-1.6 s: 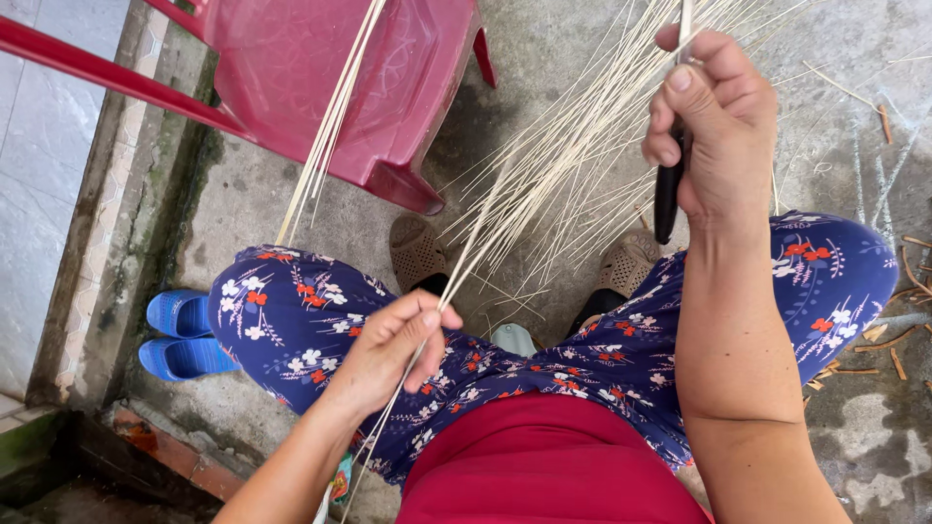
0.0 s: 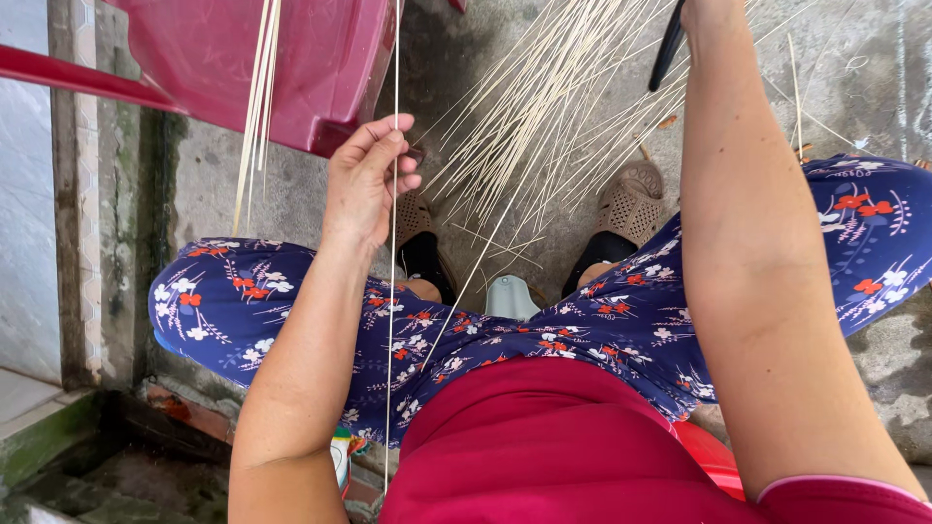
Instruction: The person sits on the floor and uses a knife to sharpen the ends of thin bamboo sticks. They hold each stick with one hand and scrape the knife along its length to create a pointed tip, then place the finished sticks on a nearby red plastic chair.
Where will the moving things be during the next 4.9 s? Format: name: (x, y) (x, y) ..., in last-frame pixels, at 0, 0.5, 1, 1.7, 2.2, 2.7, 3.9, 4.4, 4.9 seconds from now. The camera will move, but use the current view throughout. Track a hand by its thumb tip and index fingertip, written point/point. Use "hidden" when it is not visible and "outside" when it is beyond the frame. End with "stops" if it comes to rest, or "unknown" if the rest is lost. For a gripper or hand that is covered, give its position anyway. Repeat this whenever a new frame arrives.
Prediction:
black-handled knife: hidden (581, 105) (535, 196) (467, 148) (685, 133) (718, 114) outside outside (484, 81)
thin split bamboo strip: (395, 218) (425, 228) (427, 216) (430, 196) hidden hidden hidden hidden hidden
thin split bamboo strip: hidden (515, 170) (518, 217) hidden hidden hidden hidden hidden hidden
long pale bamboo stick: (255, 95) (255, 95) (255, 95) (255, 95) (255, 95) (255, 95) (216, 14) outside outside
left hand: (399, 131)/(408, 116) (433, 71)/(432, 52) unknown

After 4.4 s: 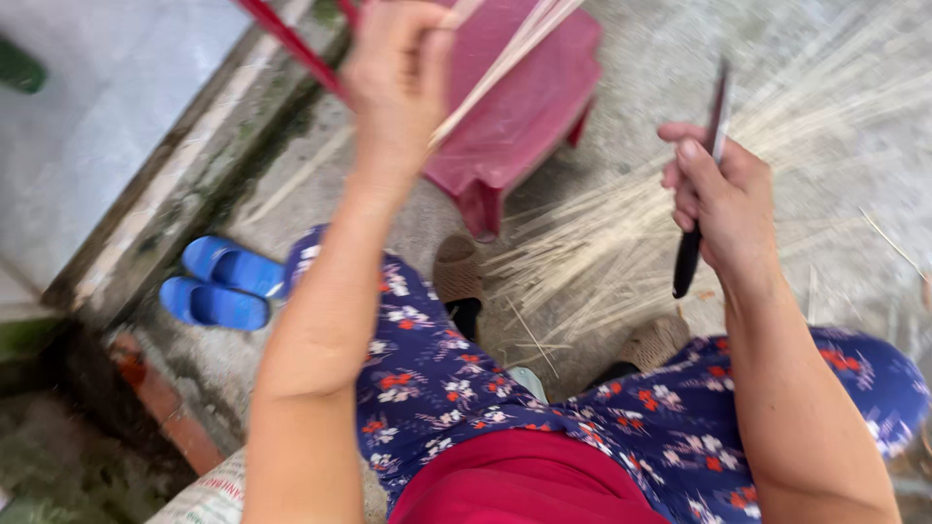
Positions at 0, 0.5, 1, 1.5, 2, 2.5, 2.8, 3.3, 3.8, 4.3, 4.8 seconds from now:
black-handled knife: (705, 178) (626, 228) (774, 204) (718, 207) (726, 235) (720, 240) (721, 239) (723, 238) (718, 227) (684, 188) (874, 159)
long pale bamboo stick: (408, 73) (698, 67) (740, 203) (732, 179) (731, 164) (722, 168) (721, 174) (721, 170) (697, 120) (686, 141) (760, 189)
left hand: (445, 27)/(445, 23) (749, 65)/(759, 24) (689, 265)/(756, 265) (712, 195)/(746, 171) (720, 190)/(738, 163) (710, 192)/(731, 164) (705, 196)/(729, 164) (691, 197)/(706, 173) (682, 145)/(677, 143) (639, 187)/(626, 192) (504, 290)/(494, 299)
right hand: (687, 144)/(666, 134) (607, 201)/(603, 205) (800, 128)/(793, 137) (743, 153)/(684, 170) (752, 220)/(742, 159) (744, 222)/(731, 174) (746, 220)/(733, 179) (751, 219)/(747, 177) (710, 187)/(728, 163) (678, 187)/(707, 148) (850, 173)/(909, 142)

